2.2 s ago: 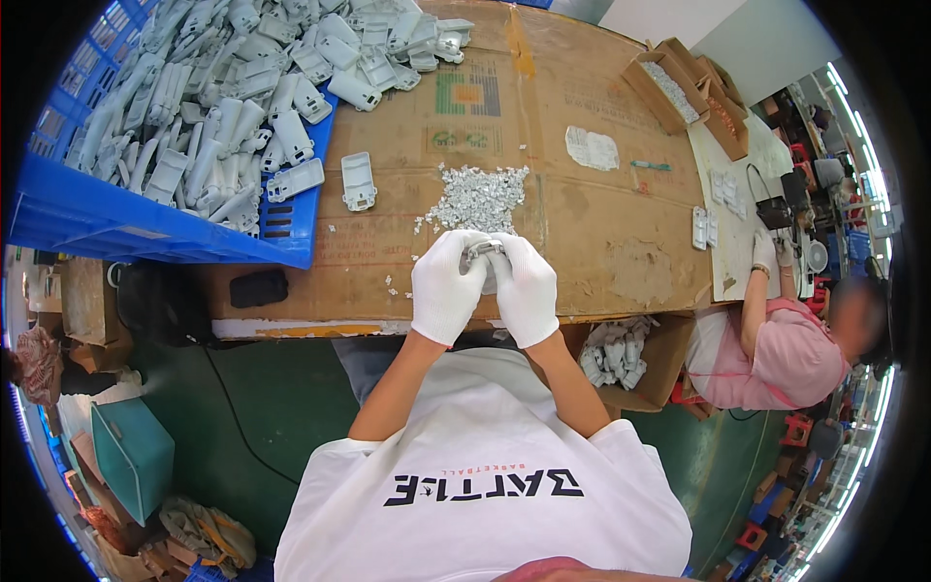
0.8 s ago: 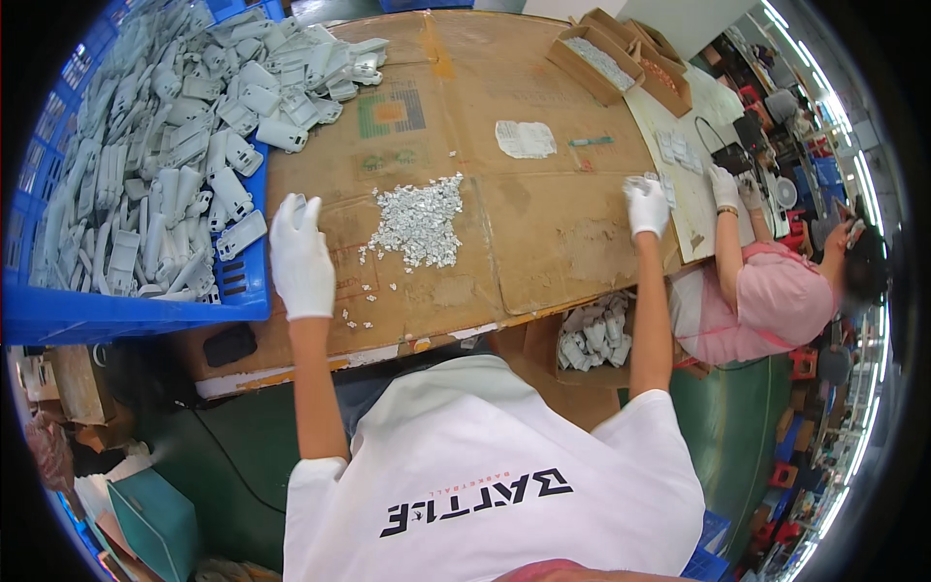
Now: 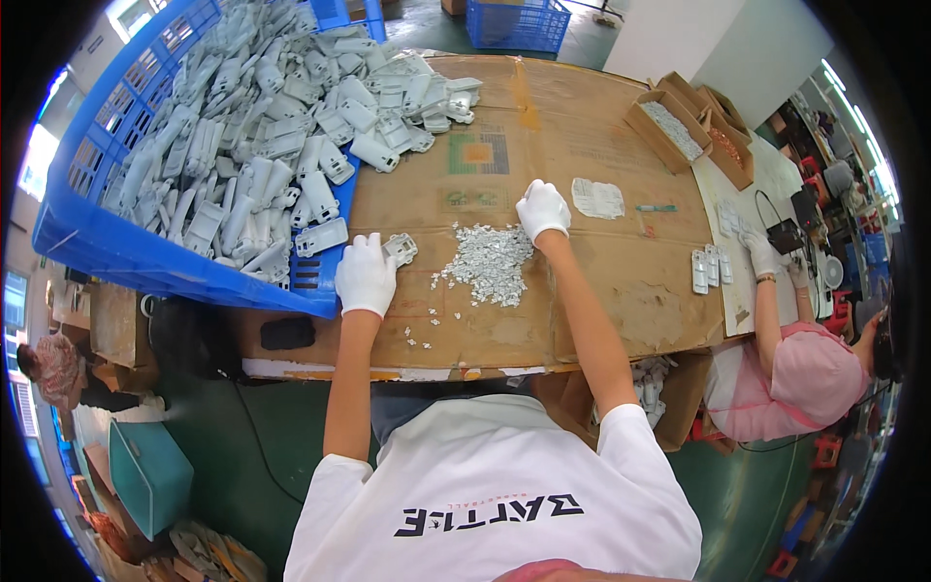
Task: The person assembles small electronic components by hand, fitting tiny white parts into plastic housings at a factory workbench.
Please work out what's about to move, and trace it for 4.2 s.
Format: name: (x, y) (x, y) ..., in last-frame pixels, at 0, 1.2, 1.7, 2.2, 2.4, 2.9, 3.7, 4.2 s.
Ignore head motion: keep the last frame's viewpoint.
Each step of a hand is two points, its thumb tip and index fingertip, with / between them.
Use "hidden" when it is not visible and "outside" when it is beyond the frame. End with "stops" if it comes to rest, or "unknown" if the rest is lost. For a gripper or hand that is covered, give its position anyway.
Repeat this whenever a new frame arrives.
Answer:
white plastic housing: (397, 250) (428, 272) (467, 279) (477, 297) (439, 292) (478, 301) (506, 305) (543, 290)
left hand: (391, 251)/(379, 244) (434, 272)/(419, 258) (462, 286)/(458, 270) (463, 301)/(461, 293) (431, 302)/(428, 294) (472, 303)/(469, 298) (500, 317)/(500, 284) (478, 291)/(472, 256)
right hand: (524, 199)/(531, 197) (436, 267)/(435, 260) (475, 275)/(463, 263) (482, 293)/(476, 283) (451, 301)/(435, 284) (489, 302)/(491, 299) (501, 298)/(496, 292) (551, 272)/(545, 265)

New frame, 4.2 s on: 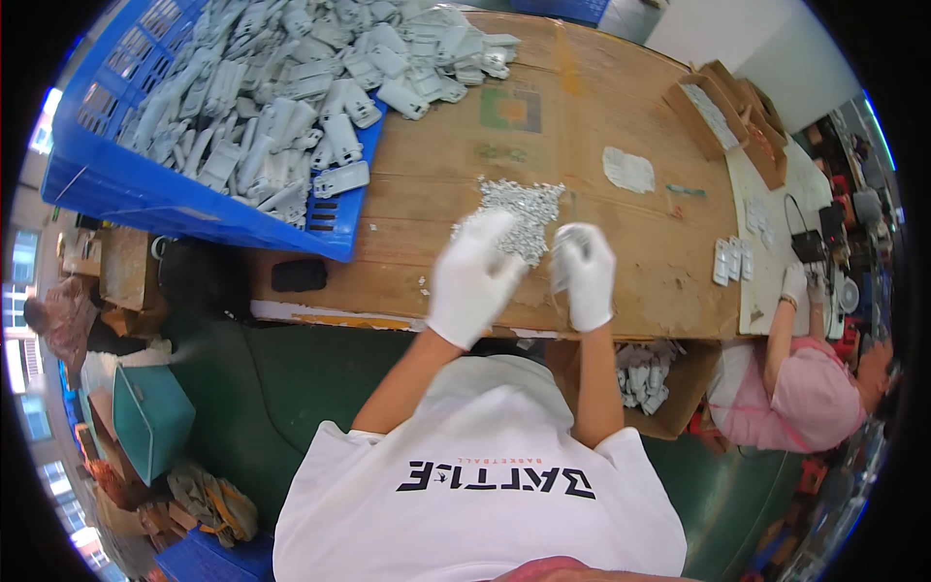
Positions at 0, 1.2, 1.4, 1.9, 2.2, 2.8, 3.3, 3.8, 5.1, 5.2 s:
white plastic housing: (567, 259) (722, 232) stops
white plastic housing: (340, 179) (411, 215) (417, 196) (433, 197) (455, 215) (451, 175) (440, 162) (437, 164) (453, 183) (453, 183)
left hand: (502, 251)/(500, 214) (418, 224)/(404, 195) (423, 208)/(412, 184) (422, 188)/(410, 153) (450, 216)/(455, 189) (447, 179)/(440, 157) (460, 171)/(442, 156) (464, 170)/(447, 155) (469, 178)/(459, 158) (469, 179)/(460, 159)
right hand: (578, 242)/(573, 234) (563, 235)/(559, 229) (563, 230)/(561, 227) (556, 215)/(552, 214) (575, 226)/(570, 220) (479, 178)/(478, 173) (460, 160)/(464, 163) (460, 158)/(458, 152) (478, 163)/(473, 165) (476, 165)/(473, 167)

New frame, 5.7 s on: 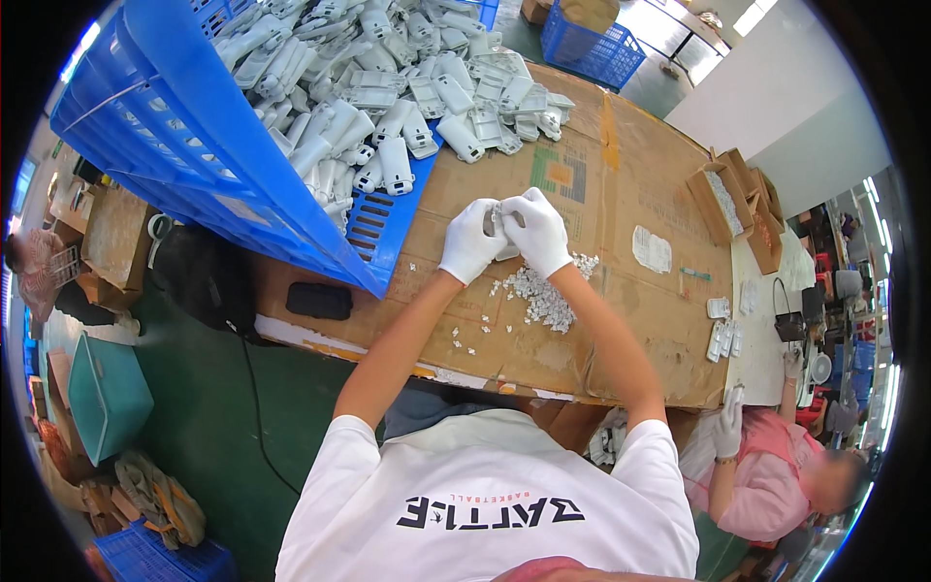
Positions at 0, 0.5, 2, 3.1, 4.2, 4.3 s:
white plastic housing: (502, 231) (526, 230) (584, 326) (577, 322) hidden hidden
left hand: (503, 224)/(498, 207) (521, 238)/(518, 215) (564, 328)/(583, 296) (565, 319)/(576, 297) (492, 166)/(509, 146) (485, 162)/(502, 144)
right hand: (509, 216)/(508, 214) (528, 227)/(526, 216) (579, 323)/(580, 308) (578, 323)/(572, 311) (695, 310)/(699, 315) (704, 315)/(709, 319)

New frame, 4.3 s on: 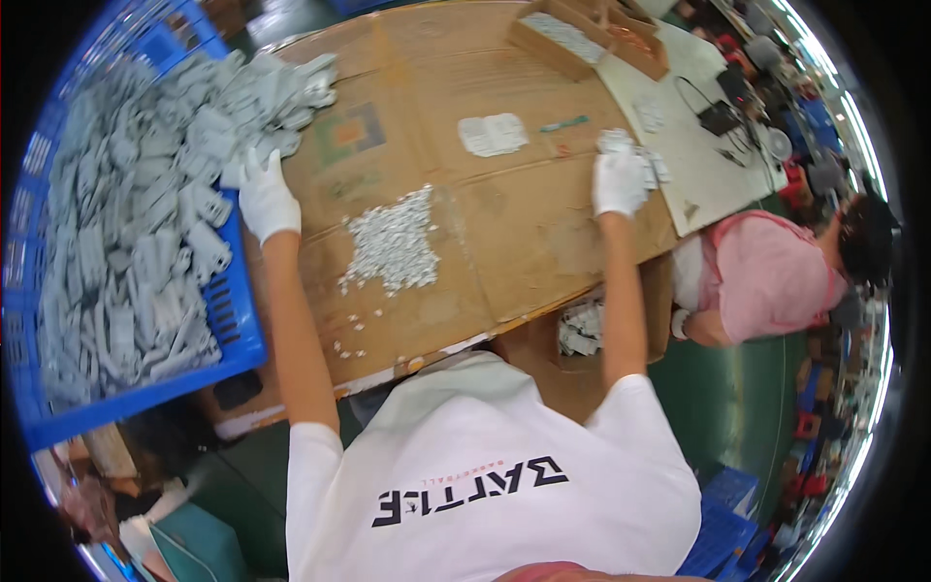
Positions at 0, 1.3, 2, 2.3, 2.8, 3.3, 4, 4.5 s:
white plastic housing: (240, 172) (355, 262) (337, 233) (328, 221) (359, 254) (370, 259) (380, 274) (393, 281)
left hand: (277, 181)/(279, 154) (359, 272)/(331, 233) (334, 244)/(330, 225) (332, 224)/(319, 204) (359, 248)/(346, 234) (375, 263)/(358, 247) (372, 274)/(368, 270) (387, 282)/(379, 265)
right hand: (598, 158)/(607, 158) (384, 260)/(384, 253) (384, 240)/(386, 240) (353, 232)/(355, 232) (366, 237)/(372, 230) (374, 247)/(373, 242) (386, 266)/(370, 252) (397, 270)/(386, 255)

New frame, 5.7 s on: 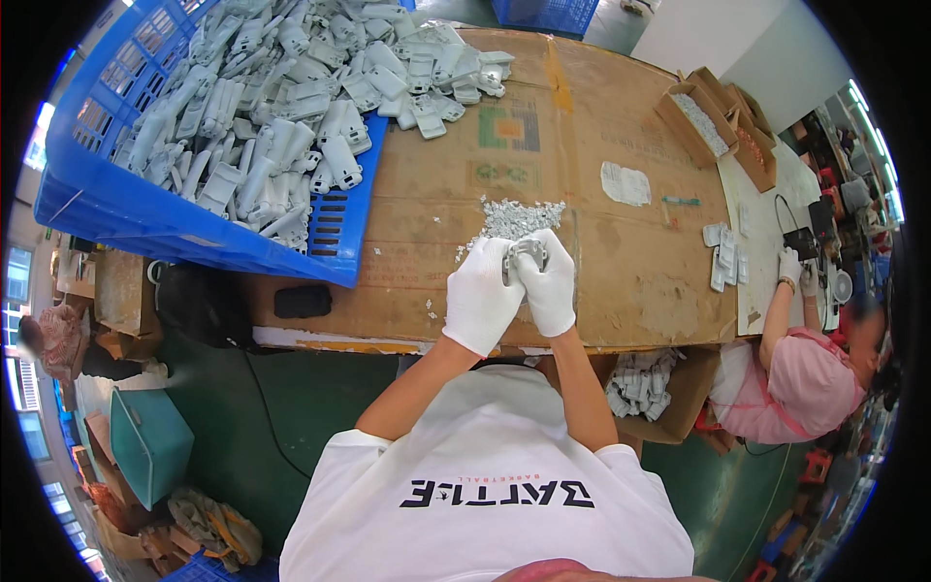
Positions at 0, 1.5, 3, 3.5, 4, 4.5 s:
white plastic housing: (525, 259) (545, 260) (714, 225) hidden hidden hidden
white plastic housing: hidden hidden (441, 202) (489, 221) (496, 220) (506, 228)
left hand: (514, 267)/(510, 255) (534, 266)/(529, 249) (438, 199)/(423, 177) (497, 216)/(490, 199) (497, 221)/(489, 203) (506, 230)/(499, 207)
right hand: (519, 255)/(519, 254) (538, 314)/(551, 291) (564, 223)/(565, 219) (495, 220)/(496, 214) (502, 220)/(506, 218) (515, 218)/(529, 212)

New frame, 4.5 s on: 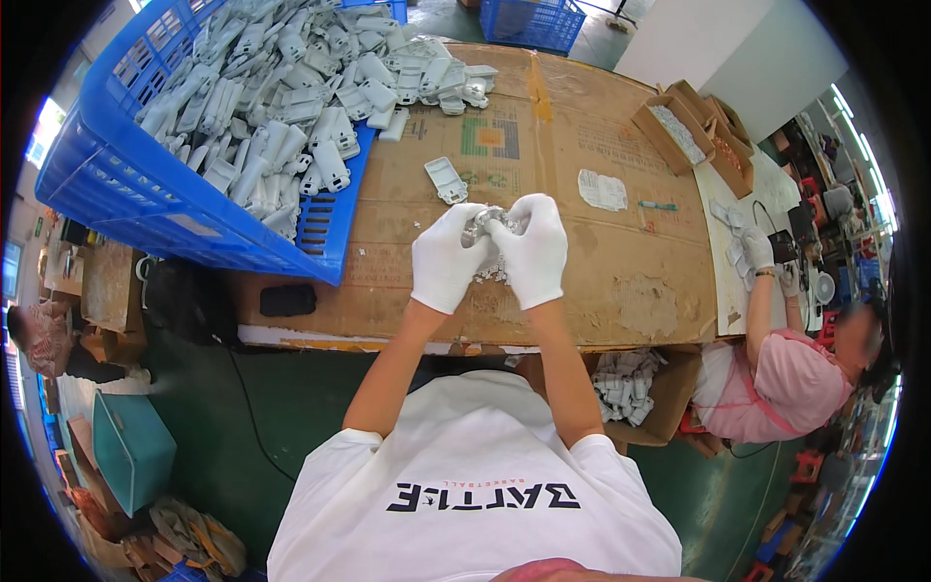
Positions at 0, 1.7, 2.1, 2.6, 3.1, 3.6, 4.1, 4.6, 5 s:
white plastic housing: (487, 230) (477, 230) (487, 234) (495, 242) (524, 231) (697, 235) (701, 244) stops
white plastic housing: (445, 180) (445, 180) (445, 180) (445, 180) (445, 180) (439, 186) (471, 225) (507, 248) (511, 251)
left hand: (487, 232)/(481, 210) (479, 231)/(476, 219) (487, 236)/(484, 223) (485, 253)/(488, 221) (519, 237)/(517, 210) (419, 180)/(433, 171) (458, 231)/(463, 200) (502, 253)/(495, 230) (508, 263)/(503, 235)
right hand: (495, 221)/(509, 215) (490, 232)/(490, 219) (496, 237)/(496, 229) (496, 240)/(496, 235) (527, 254)/(540, 230) (659, 234)/(666, 231) (541, 233)/(536, 232) (514, 247)/(515, 240) (519, 241)/(524, 232)

